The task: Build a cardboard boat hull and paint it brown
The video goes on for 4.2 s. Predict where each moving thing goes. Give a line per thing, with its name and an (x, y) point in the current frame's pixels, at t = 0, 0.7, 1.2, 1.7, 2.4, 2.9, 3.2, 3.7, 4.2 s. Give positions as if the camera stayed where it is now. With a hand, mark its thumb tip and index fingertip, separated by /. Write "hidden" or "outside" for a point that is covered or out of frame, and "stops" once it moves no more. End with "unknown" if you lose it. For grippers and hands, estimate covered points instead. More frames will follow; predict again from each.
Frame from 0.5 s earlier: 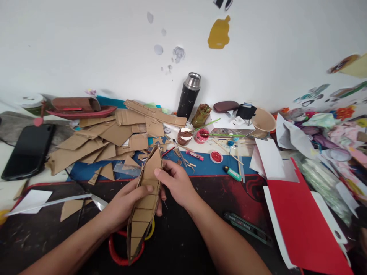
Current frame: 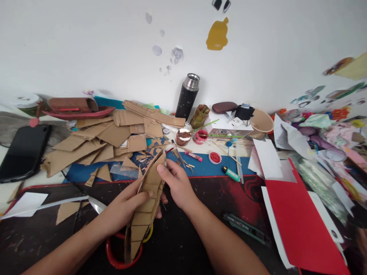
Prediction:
cardboard boat hull: (146, 203) (145, 205) (146, 203) (146, 202) (163, 177) (161, 178) (161, 180) (157, 180) (140, 163)
left hand: (159, 191)/(161, 193) (156, 190)/(161, 190) (157, 180)/(156, 170) (162, 184)/(160, 176) (154, 190)/(158, 178) (157, 186)/(160, 184) (157, 189)/(161, 189) (156, 186)/(158, 183) (130, 157)/(131, 150)
right hand: (156, 165)/(154, 171) (149, 171)/(150, 170) (148, 172)/(150, 166) (148, 173)/(152, 171) (175, 153)/(174, 149) (172, 154)/(171, 151) (177, 150)/(171, 152) (179, 150)/(169, 151) (168, 155)/(166, 150)

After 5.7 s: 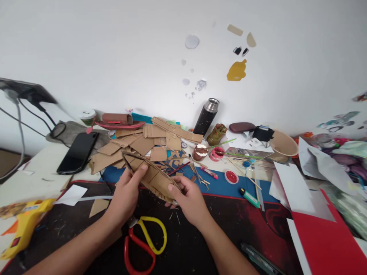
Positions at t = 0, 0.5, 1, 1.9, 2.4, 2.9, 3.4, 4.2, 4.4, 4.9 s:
cardboard boat hull: (153, 178) (151, 182) (148, 180) (144, 174) (146, 172) (148, 172) (147, 179) (145, 181) stops
left hand: (149, 164)/(149, 163) (154, 167)/(148, 157) (158, 172)/(145, 156) (160, 172)/(156, 163) (166, 179)/(163, 174) (166, 180)/(164, 174) (153, 163)/(151, 160) (143, 158)/(137, 151) (144, 159)/(135, 149) (141, 156)/(136, 150)
right hand: (165, 185)/(166, 182) (161, 189)/(164, 187) (160, 189)/(163, 188) (156, 192)/(161, 193) (158, 189)/(158, 189) (157, 189)/(158, 189) (154, 193)/(157, 198) (154, 195)/(157, 200) stops

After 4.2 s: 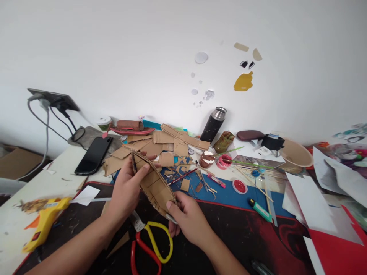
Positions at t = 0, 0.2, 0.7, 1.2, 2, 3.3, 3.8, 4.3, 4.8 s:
cardboard boat hull: (154, 186) (153, 185) (153, 186) (140, 167) (139, 169) (156, 172) (162, 171) (164, 173) (164, 175)
right hand: (162, 200)/(164, 206) (162, 201)/(164, 206) (161, 201)/(165, 207) (173, 193)/(167, 197) (165, 198)/(167, 205) (177, 188)/(174, 181) (196, 176)/(193, 183) (201, 176)/(197, 181) (204, 176)/(200, 185)

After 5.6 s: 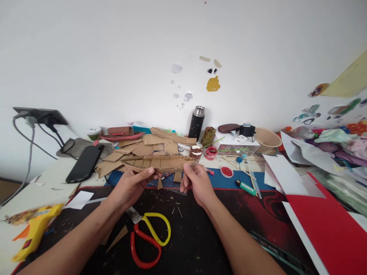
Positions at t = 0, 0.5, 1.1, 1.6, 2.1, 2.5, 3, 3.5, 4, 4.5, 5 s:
cardboard boat hull: (161, 163) (162, 165) (161, 165) (159, 166) (158, 167) (148, 164) (137, 166) (141, 166) (146, 163) (150, 162) (153, 164)
left hand: (157, 168)/(158, 170) (160, 169)/(161, 173) (159, 170)/(159, 173) (158, 171)/(160, 163) (156, 170)/(158, 166) (158, 167)/(158, 159) (159, 176)/(155, 158) (161, 176)/(154, 165) (160, 169)/(160, 157) (156, 166)/(155, 166) (155, 165)/(153, 168)
right hand: (185, 162)/(186, 174) (181, 167)/(185, 187) (180, 167)/(178, 184) (176, 172)/(176, 189) (174, 174)/(183, 194) (176, 169)/(173, 186) (184, 162)/(182, 175) (181, 163)/(186, 180) (181, 164)/(181, 178) (182, 164)/(178, 178) (179, 166)/(177, 170)

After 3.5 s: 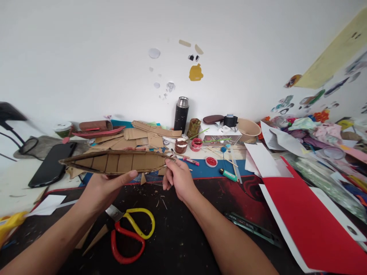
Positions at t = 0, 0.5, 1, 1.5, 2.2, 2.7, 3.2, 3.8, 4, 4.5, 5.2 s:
cardboard boat hull: (117, 163) (122, 159) (127, 157) (130, 159) (130, 158) (132, 158) (132, 158) (131, 157) (129, 156) (116, 161) (141, 185)
left hand: (140, 172)/(134, 160) (138, 164)/(140, 151) (132, 161)/(134, 161) (131, 160)/(132, 164) (132, 160)/(133, 157) (132, 161)/(130, 165) (131, 160)/(131, 164) (124, 157)/(130, 155) (123, 156)/(130, 156) (107, 146)/(124, 145) (141, 162)/(153, 175)
right hand: (163, 157)/(169, 173) (162, 158)/(164, 171) (163, 157)/(161, 171) (159, 159)/(160, 164) (160, 160)/(158, 165) (159, 160)/(156, 161) (158, 160)/(157, 157) (151, 165)/(153, 158) (146, 169)/(148, 162) (149, 167)/(143, 169) (155, 160)/(155, 172)

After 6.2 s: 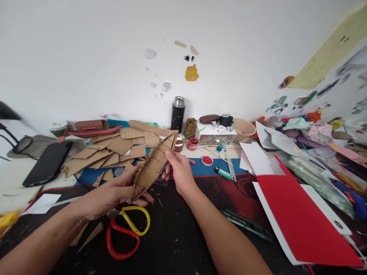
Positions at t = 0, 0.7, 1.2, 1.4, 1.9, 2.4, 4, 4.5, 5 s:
cardboard boat hull: (154, 166) (149, 176) (147, 182) (143, 179) (144, 172) (144, 170) hidden (143, 176) hidden
green paintbrush: (198, 133) (198, 133) (198, 133) (198, 133) (198, 133) (198, 133) (199, 130) (187, 134) (189, 124)
left hand: (145, 188)/(153, 164) (142, 169)/(155, 176) (140, 174)/(154, 176) (139, 173)/(153, 174) (144, 175)/(152, 170) (147, 179)/(151, 166) unknown
right hand: (164, 149)/(166, 160) (159, 152)/(160, 166) (157, 154)/(157, 170) (159, 152)/(152, 164) (146, 165)/(150, 167) (146, 169)/(149, 167) (195, 123)/(194, 134) (188, 120)/(191, 132) (181, 123)/(182, 130)

